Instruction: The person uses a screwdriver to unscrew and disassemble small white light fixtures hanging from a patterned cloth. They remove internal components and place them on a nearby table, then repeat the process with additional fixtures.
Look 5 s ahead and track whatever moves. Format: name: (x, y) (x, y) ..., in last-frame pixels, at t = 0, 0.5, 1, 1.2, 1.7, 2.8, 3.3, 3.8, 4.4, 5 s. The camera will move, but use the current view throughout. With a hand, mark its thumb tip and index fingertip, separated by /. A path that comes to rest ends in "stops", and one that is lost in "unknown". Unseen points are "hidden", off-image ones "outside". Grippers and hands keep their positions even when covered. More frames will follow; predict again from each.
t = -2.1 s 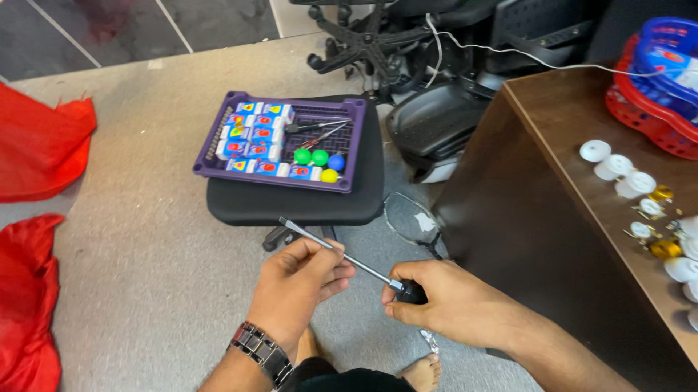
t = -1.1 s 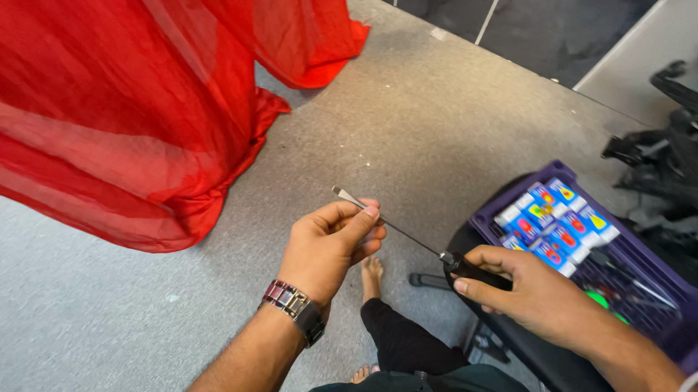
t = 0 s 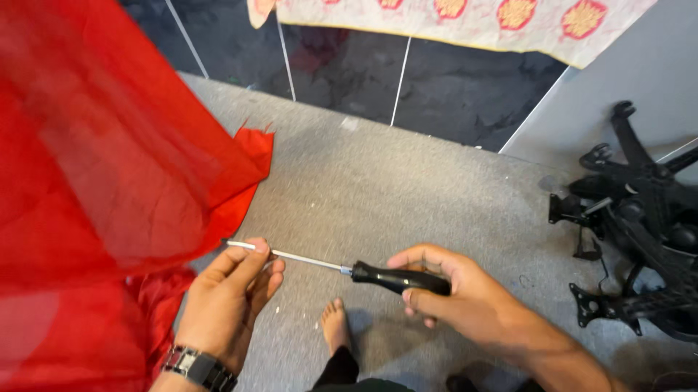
black-handled flathead screwdriver: (345, 270) (349, 132) (382, 6) outside outside outside outside stops
left hand: (258, 248)/(265, 248) (293, 83)/(300, 91) outside outside outside outside outside outside outside outside
right hand: (405, 301)/(385, 270) (362, 157)/(364, 159) (386, 17)/(379, 28) outside/(405, 10) outside outside outside outside outside outside

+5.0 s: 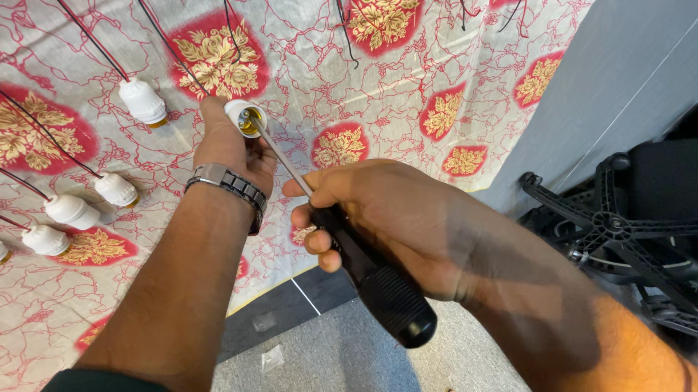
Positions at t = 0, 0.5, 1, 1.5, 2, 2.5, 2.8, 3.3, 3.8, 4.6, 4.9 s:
black-handled flathead screwdriver: (325, 216) (326, 229) (321, 221) (330, 204) (334, 202) (335, 200) (336, 203) (343, 191) (339, 186) (339, 177) (338, 178)
white light bulb socket: (246, 118) (239, 111) (238, 113) (238, 114) (241, 115) (242, 118) (243, 122) (239, 121) (232, 124) (227, 126) (225, 128)
left hand: (215, 94)/(242, 113) (201, 90)/(239, 105) (207, 92)/(236, 108) (205, 91)/(233, 108) (208, 91)/(234, 106) (208, 92)/(234, 108) (211, 93)/(235, 106) (202, 96)/(230, 109) (192, 101)/(224, 118) (191, 108)/(223, 121) (184, 111)/(224, 122)
right hand: (313, 187)/(303, 194) (305, 203)/(271, 205) (323, 215)/(307, 203) (329, 194)/(318, 208) (336, 191)/(321, 212) (339, 192)/(332, 217) (334, 194)/(331, 206) (355, 216)/(358, 198) (357, 203)/(372, 191) (359, 185)/(356, 189) (362, 188)/(357, 192)

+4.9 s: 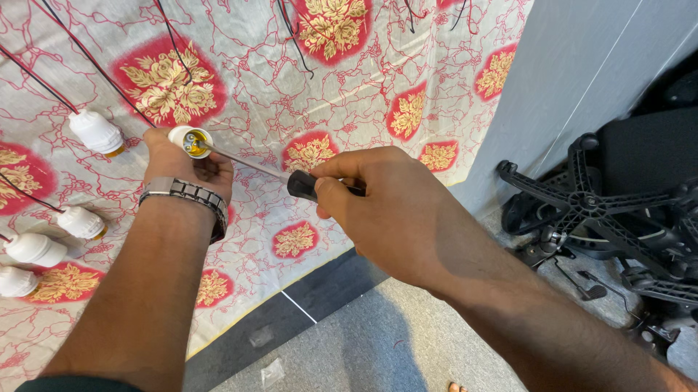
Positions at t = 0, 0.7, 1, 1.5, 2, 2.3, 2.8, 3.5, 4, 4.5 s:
right hand: (322, 191)/(320, 195) (323, 215)/(333, 193) (337, 202)/(336, 192) (326, 203)/(331, 193) (332, 204)/(330, 193) (328, 196)/(328, 182) (317, 206)/(307, 177) (336, 205)/(338, 195) (342, 198)/(343, 193) (306, 200)/(304, 172)

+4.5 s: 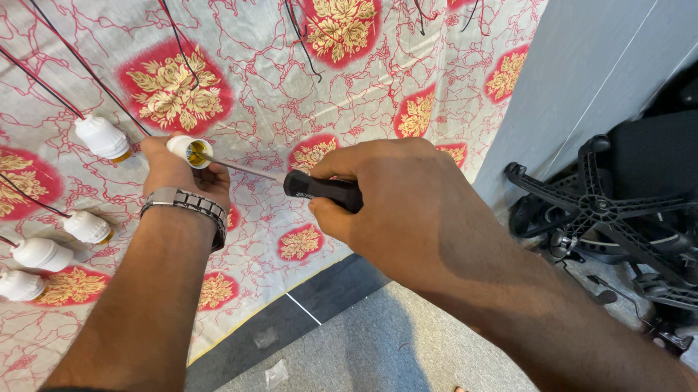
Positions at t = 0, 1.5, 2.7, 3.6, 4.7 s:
right hand: (309, 204)/(307, 175) (309, 185)/(312, 156) (306, 193)/(303, 157) (306, 195)/(321, 174) (300, 187)/(288, 146)

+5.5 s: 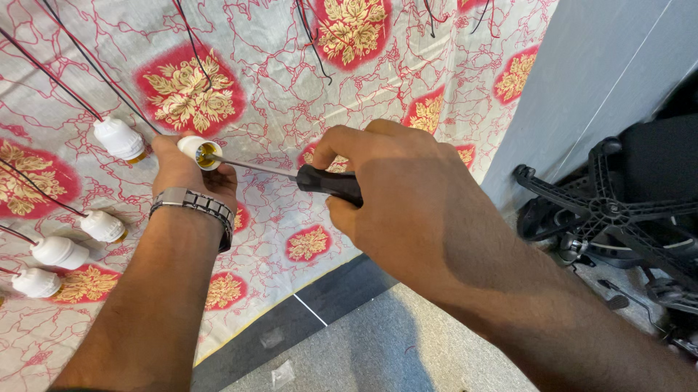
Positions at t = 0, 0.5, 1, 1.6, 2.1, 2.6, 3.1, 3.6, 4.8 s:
right hand: (319, 196)/(312, 153) (320, 208)/(323, 175) (338, 209)/(349, 202) (343, 218)/(337, 198) (321, 193)/(317, 165) (326, 196)/(309, 155) (337, 195)/(336, 153) (322, 202)/(335, 167) (337, 209)/(326, 165)

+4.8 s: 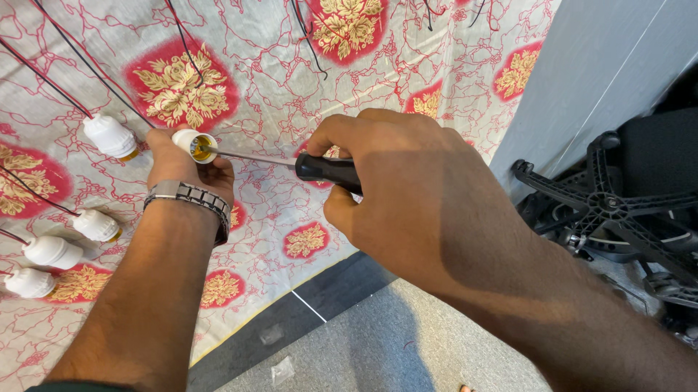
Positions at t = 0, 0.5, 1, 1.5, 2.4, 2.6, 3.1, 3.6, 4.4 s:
black-handled flathead screwdriver: (305, 166) (310, 167) (316, 179) (326, 197) (319, 205) (313, 201) (313, 196) (310, 184) (293, 182)
white light bulb socket: (196, 145) (193, 144) (179, 147) (179, 135) (160, 145) (176, 149) (180, 148) (171, 148) (180, 147)
left hand: (160, 125)/(188, 131) (147, 128)/(187, 132) (148, 132)/(175, 141) (170, 121)/(181, 115) (150, 125)/(162, 119) (155, 120)/(162, 118) (153, 123)/(164, 129) (161, 128)/(166, 128) (172, 134)/(175, 134)
right hand: (334, 202)/(323, 157) (344, 199)/(330, 160) (347, 209)/(334, 171) (366, 225)/(353, 192) (359, 221)/(352, 205) (347, 219)/(338, 203) (337, 226)/(328, 189) (345, 215)/(335, 173) (312, 197)/(306, 168)

